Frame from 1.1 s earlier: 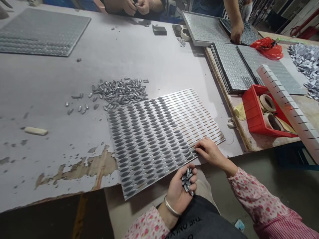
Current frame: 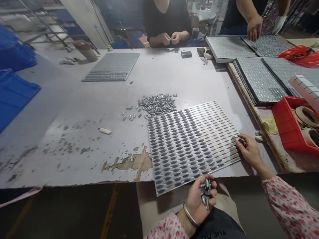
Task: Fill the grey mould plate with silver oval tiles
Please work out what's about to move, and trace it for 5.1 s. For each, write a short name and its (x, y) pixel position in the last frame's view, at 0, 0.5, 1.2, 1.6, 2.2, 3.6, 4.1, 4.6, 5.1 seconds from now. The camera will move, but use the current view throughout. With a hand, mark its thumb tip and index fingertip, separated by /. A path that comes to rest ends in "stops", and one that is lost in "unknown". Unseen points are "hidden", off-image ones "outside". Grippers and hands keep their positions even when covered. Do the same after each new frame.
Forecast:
grey mould plate with oval slots: (192, 141) (192, 141) (192, 141) (192, 141) (192, 141) (192, 141) (192, 141) (192, 142) (175, 139)
pile of silver oval tiles: (157, 105) (157, 105) (154, 103) (158, 99) (158, 100) (165, 94) (162, 93) stops
right hand: (237, 141)/(237, 136) (181, 123)/(177, 118) (159, 105)/(157, 103) (169, 118)/(167, 115) (156, 113)/(156, 112) (150, 98)/(151, 98) (244, 124)/(244, 124) unknown

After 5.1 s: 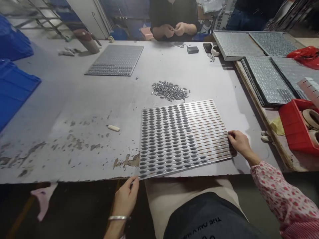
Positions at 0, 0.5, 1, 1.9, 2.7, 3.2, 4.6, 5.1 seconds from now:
handful of silver oval tiles: hidden hidden (175, 177) (200, 182) (200, 179) (200, 177) (203, 179) (205, 178)
left hand: (139, 179)/(140, 179) (131, 179)/(132, 178) (172, 167)/(172, 167) (201, 171)/(202, 171) (201, 168)/(205, 166) (200, 168)/(204, 165) (205, 167)/(207, 169) (209, 168)/(207, 167)
right hand: (230, 135)/(229, 133) (224, 136)/(222, 135) (220, 144)/(219, 143) (214, 159)/(211, 156) (207, 156)/(212, 159) (213, 163)/(210, 163) (225, 154)/(224, 154) (221, 155)/(221, 156)

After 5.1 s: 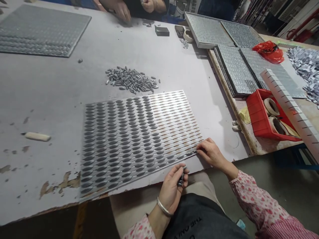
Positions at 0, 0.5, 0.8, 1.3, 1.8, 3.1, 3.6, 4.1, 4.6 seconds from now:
single silver oval tile: hidden (192, 151) (203, 144) (210, 135) stops
left hand: (185, 168)/(184, 166) (185, 168)/(183, 168) (185, 168)/(183, 167) (187, 165)/(188, 166) (187, 171)/(186, 170) (189, 168)/(186, 168) (183, 167)/(183, 164) (178, 168)/(182, 165) (186, 169)/(190, 167)
right hand: (198, 150)/(198, 152) (193, 153)/(193, 151) (198, 146)/(197, 148) (192, 168)/(190, 164) (190, 153)/(191, 154) (205, 146)/(206, 148) (186, 165)/(186, 166) (182, 151)/(186, 152) (186, 168)/(185, 168)

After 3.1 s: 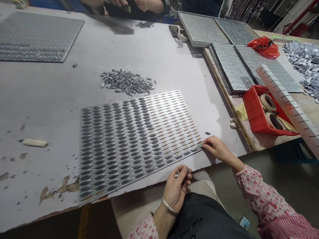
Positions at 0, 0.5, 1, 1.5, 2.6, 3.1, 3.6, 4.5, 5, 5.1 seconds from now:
handful of silver oval tiles: (180, 176) (179, 176) (178, 177) (183, 181) (181, 177) (183, 175) (184, 170) (188, 170) (174, 170) (172, 172)
left hand: (188, 167)/(186, 168) (182, 167)/(182, 163) (177, 168)/(182, 165) (185, 169)/(189, 167) (180, 167)/(183, 166) (183, 166)/(185, 163) (185, 165)/(185, 166) (187, 168)/(186, 163) (176, 166)/(177, 163) (173, 167)/(175, 161)
right hand: (204, 145)/(205, 147) (185, 165)/(186, 165) (181, 151)/(185, 152) (185, 167)/(184, 168) (188, 148)/(188, 150) (194, 149)/(192, 148) (194, 146)/(194, 147) (201, 142)/(201, 144) (178, 166)/(180, 165) (175, 158)/(178, 159)

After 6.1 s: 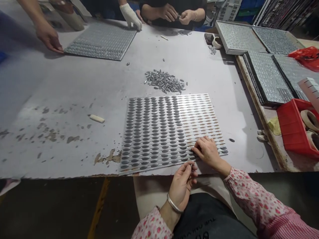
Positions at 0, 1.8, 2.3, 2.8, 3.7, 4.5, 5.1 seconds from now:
handful of silver oval tiles: hidden hidden hidden (193, 167) (194, 177) (198, 177) (200, 176)
left hand: (191, 165)/(192, 164) (164, 79)/(165, 82) unknown

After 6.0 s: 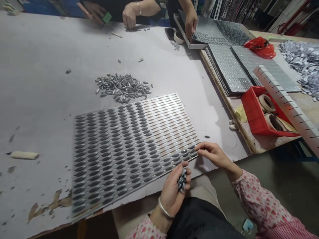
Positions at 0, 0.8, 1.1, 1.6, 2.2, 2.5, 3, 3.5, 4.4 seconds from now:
handful of silver oval tiles: (182, 181) (183, 180) (178, 182) (172, 191) (175, 191) (175, 191) (175, 189) (173, 188) (174, 186)
left hand: (183, 166)/(186, 163) (184, 166)/(184, 168) (177, 166)/(180, 167) (174, 173)/(175, 170) (178, 175)/(177, 174) (178, 176)/(177, 173) (178, 175)/(177, 173) (175, 173)/(174, 170) (173, 171)/(178, 169)
right hand: (198, 153)/(196, 153) (190, 168)/(190, 164) (182, 169)/(183, 168) (179, 150)/(176, 149) (171, 143)/(171, 141) (172, 141)/(169, 143) (175, 152)/(175, 152) (173, 152)/(173, 154) (177, 151)/(179, 151)

